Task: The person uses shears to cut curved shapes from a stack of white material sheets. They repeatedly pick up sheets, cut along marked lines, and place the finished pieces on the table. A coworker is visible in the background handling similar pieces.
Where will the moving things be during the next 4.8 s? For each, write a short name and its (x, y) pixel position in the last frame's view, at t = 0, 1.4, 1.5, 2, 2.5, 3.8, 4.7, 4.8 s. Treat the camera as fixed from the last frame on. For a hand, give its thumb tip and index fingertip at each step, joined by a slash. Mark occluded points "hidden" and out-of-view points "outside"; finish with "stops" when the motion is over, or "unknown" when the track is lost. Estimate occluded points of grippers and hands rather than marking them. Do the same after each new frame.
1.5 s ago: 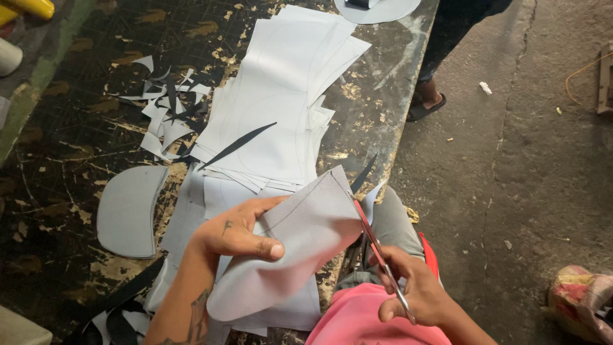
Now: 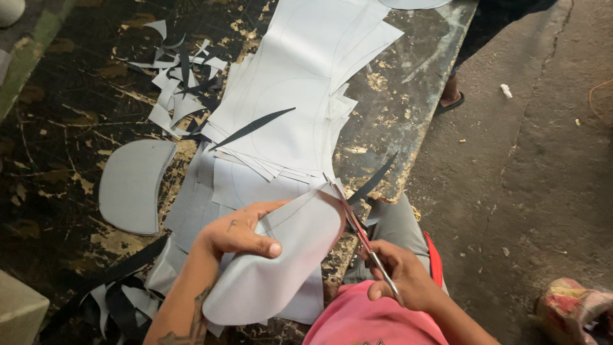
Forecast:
red-handled metal shears: (366, 244) (417, 236) (421, 236) (441, 239) (444, 239) (416, 239) (378, 251) (378, 248)
white curved fabric piece: (283, 254) (248, 201) (248, 201) (248, 201) (248, 201) (261, 190) (299, 196) (297, 201)
long black-and-white fabric offcut: (360, 193) (360, 193) (360, 193) (371, 170) (365, 110) stops
left hand: (275, 253)/(305, 209) (340, 234)/(341, 219) (359, 243)/(372, 223) (378, 143)/(379, 139) (311, 134)/(302, 90) (263, 228)/(264, 218) (327, 218)/(330, 213) (331, 217)/(336, 210)
right hand: (371, 297)/(363, 259) (401, 259)/(405, 248) (406, 262)/(411, 251) (420, 265)/(423, 256) (422, 264)/(427, 254) (401, 269)/(407, 256) (382, 297)/(379, 262) (378, 297)/(377, 259)

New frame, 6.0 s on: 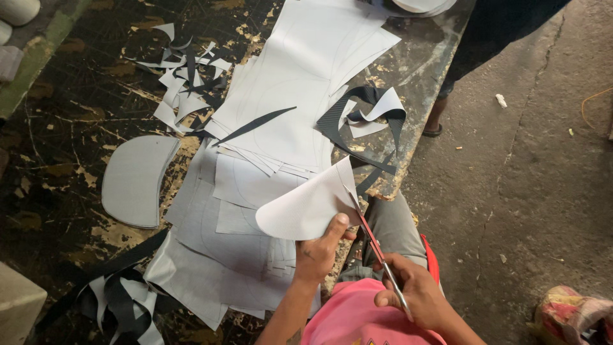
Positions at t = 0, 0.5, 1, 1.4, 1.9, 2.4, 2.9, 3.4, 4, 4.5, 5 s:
red-handled metal shears: (377, 251) (381, 247) (393, 243) (391, 244) (394, 243) (393, 246) (398, 246) (394, 232) (392, 225) (387, 212) (393, 224)
white curved fabric piece: (311, 204) (317, 202) (336, 200) (333, 206) (338, 207) (332, 211) (340, 227) (346, 221) (350, 223) (348, 221) (344, 224)
left hand: (342, 214)/(347, 211) (309, 208)/(317, 202) (328, 228)/(327, 216) (326, 231)/(326, 216) (336, 236)/(334, 220) (309, 228)/(307, 209) (320, 253)/(322, 236) (328, 260)/(330, 244) (333, 263)/(332, 244) (334, 266)/(332, 242) (333, 271)/(333, 253)
right hand: (372, 300)/(375, 270) (376, 298)/(379, 269) (388, 300)/(383, 260) (384, 298)/(384, 262) (385, 296)/(383, 265) (389, 304)/(385, 267) (398, 305)/(385, 252) (387, 303)/(385, 252) (382, 296)/(388, 252) (389, 286)/(387, 269) (392, 276)/(385, 252)

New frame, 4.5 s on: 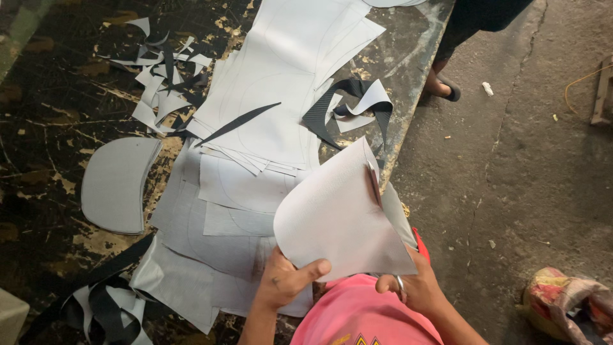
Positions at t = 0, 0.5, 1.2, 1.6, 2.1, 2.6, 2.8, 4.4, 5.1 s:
red-handled metal shears: (379, 203) (386, 215) (373, 198) (369, 204) (362, 202) (364, 201) (368, 210) hidden (410, 240)
white curved fabric piece: (339, 217) (335, 219) (324, 218) (318, 218) (313, 217) (316, 220) (315, 220) (117, 190) (117, 190)
left hand: (327, 262)/(324, 237) (326, 266)/(325, 247) (325, 267)/(326, 252) (320, 263)/(317, 248) (316, 265)/(317, 253) (321, 270)/(319, 258) (319, 268)/(318, 255) (90, 211)/(64, 205) (339, 132)/(327, 105)
right hand: (383, 277)/(380, 260) (386, 267)/(378, 243) (367, 259)/(365, 239) (361, 261)/(363, 236) (356, 256)/(357, 238) (356, 258)/(354, 232) (354, 255)/(362, 236) unknown

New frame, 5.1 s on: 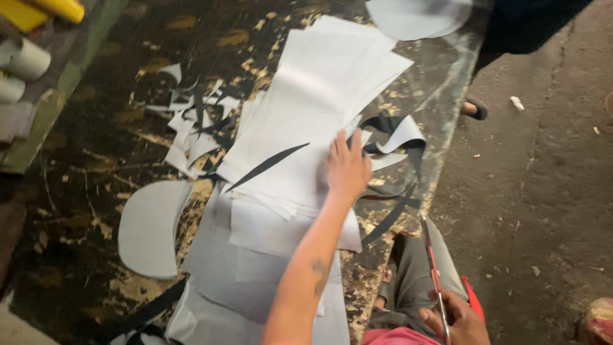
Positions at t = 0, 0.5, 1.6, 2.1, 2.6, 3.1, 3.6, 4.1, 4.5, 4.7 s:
red-handled metal shears: (436, 280) (441, 268) (422, 284) (400, 251) (392, 243) (398, 248) (408, 279) stops
long black-and-white fabric offcut: (388, 146) (336, 176) (291, 208) (282, 199) (247, 192) (365, 212) (413, 216) (412, 223) stops
left hand: (366, 163)/(356, 134) (282, 184)/(291, 171) (291, 229)/(298, 229) (248, 203)/(244, 202) (253, 213)/(230, 181) (363, 250)/(337, 179) (409, 287)/(393, 196) (408, 297)/(399, 198) stops
right hand: (423, 314)/(433, 298) (427, 300)/(434, 284) (409, 309)/(418, 284) (393, 280)/(401, 263) (395, 272)/(388, 260) (395, 285)/(393, 271) (415, 309)/(395, 289) outside/(399, 295) outside/(398, 300) outside/(396, 299)

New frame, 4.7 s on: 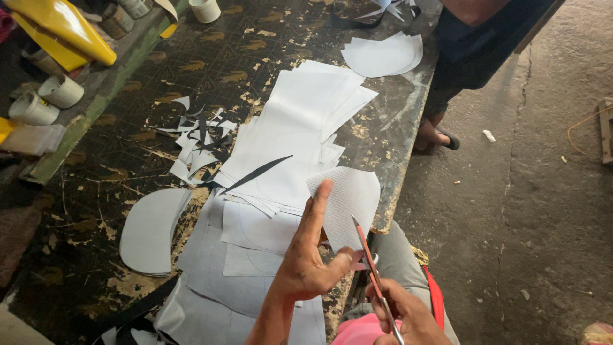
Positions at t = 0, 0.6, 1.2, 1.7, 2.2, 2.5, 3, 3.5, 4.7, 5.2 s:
red-handled metal shears: (374, 275) (372, 271) (373, 269) (365, 270) (359, 266) (364, 283) (374, 293) (378, 292) (346, 296) (366, 291)
long black-and-white fabric offcut: (349, 207) (344, 204) (355, 225) (327, 221) (330, 229) (265, 228) (296, 289) (301, 294) (296, 238) (249, 223)
left hand: (345, 255)/(325, 182) (338, 237)/(324, 189) (339, 257)/(326, 188) (334, 244)/(317, 194) (327, 248)/(304, 197) (260, 267)/(262, 245) (291, 327)/(282, 308) (284, 268)/(277, 254) (297, 254)/(281, 218) (226, 237)/(227, 220)
right hand: (373, 341)/(368, 294) (366, 343)/(371, 300) (371, 342)/(363, 288) (362, 337)/(363, 296) (352, 330)/(356, 295) (365, 323)/(364, 304) (377, 328)/(380, 315) (380, 329)/(384, 317) outside/(347, 322) outside/(364, 310)

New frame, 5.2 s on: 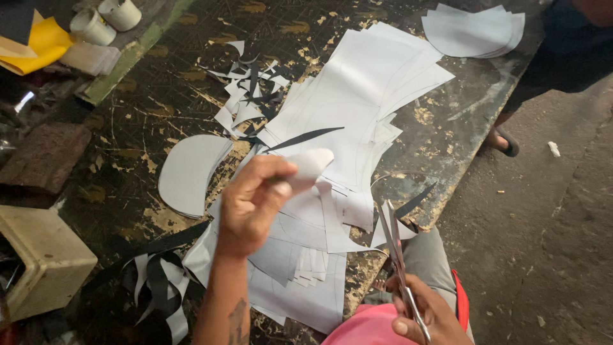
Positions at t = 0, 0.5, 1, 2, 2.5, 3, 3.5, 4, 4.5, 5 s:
red-handled metal shears: (400, 270) (382, 263) (388, 265) (386, 260) (389, 254) (410, 253) (414, 260) (405, 262) (367, 231) (337, 196)
long black-and-white fabric offcut: (314, 177) (352, 198) (365, 202) (369, 207) (370, 229) (286, 195) (305, 223) (303, 216) (347, 195) (351, 206)
left hand: (288, 187)/(293, 170) (348, 220)/(341, 176) (364, 236)/(356, 172) (367, 237)/(357, 175) (366, 248)/(362, 194) (281, 199)/(263, 184) (319, 244)/(308, 249) (318, 229)/(316, 234) (325, 189)/(320, 181) (352, 206)/(343, 191)
right hand: (394, 327)/(391, 287) (375, 322)/(369, 273) (373, 328)/(374, 276) (370, 320)/(375, 284) (373, 308)/(381, 278) (392, 301)/(396, 274) (400, 305)/(407, 281) (382, 295)/(391, 255) (356, 247)/(359, 232) (343, 230)/(339, 226)

